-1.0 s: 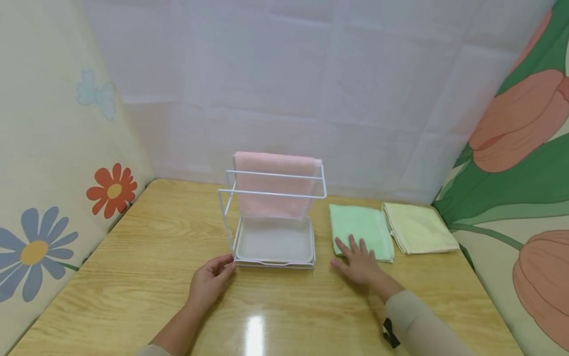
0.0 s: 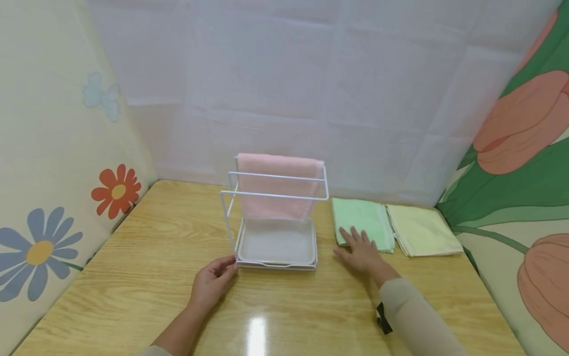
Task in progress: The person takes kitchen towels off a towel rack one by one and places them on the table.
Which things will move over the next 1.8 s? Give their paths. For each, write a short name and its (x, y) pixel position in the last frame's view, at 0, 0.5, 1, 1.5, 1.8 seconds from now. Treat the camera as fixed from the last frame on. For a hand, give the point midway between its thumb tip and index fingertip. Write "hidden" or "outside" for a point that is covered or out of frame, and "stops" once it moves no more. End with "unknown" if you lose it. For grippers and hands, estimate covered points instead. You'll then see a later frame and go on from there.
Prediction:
right hand: (319, 235) (324, 210) (324, 165) (303, 146) (288, 146)

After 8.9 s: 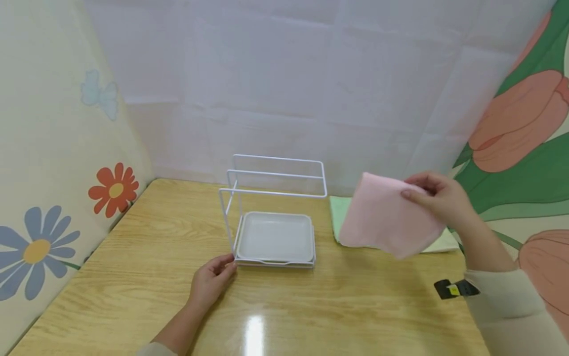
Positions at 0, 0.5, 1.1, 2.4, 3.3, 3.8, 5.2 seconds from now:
pink towel: (393, 216) (387, 240) (385, 267) (375, 280) (368, 287) (367, 288) (371, 280)
right hand: (383, 187) (376, 215) (372, 241) (358, 242) (347, 250) (346, 250) (336, 264)

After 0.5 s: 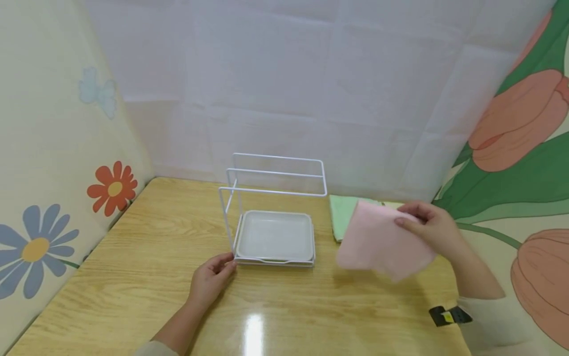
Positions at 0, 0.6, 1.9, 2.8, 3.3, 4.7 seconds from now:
pink towel: (387, 239) (385, 266) (375, 279) (368, 286) (366, 287) (371, 279)
right hand: (376, 214) (371, 240) (358, 241) (347, 249) (346, 249) (336, 263)

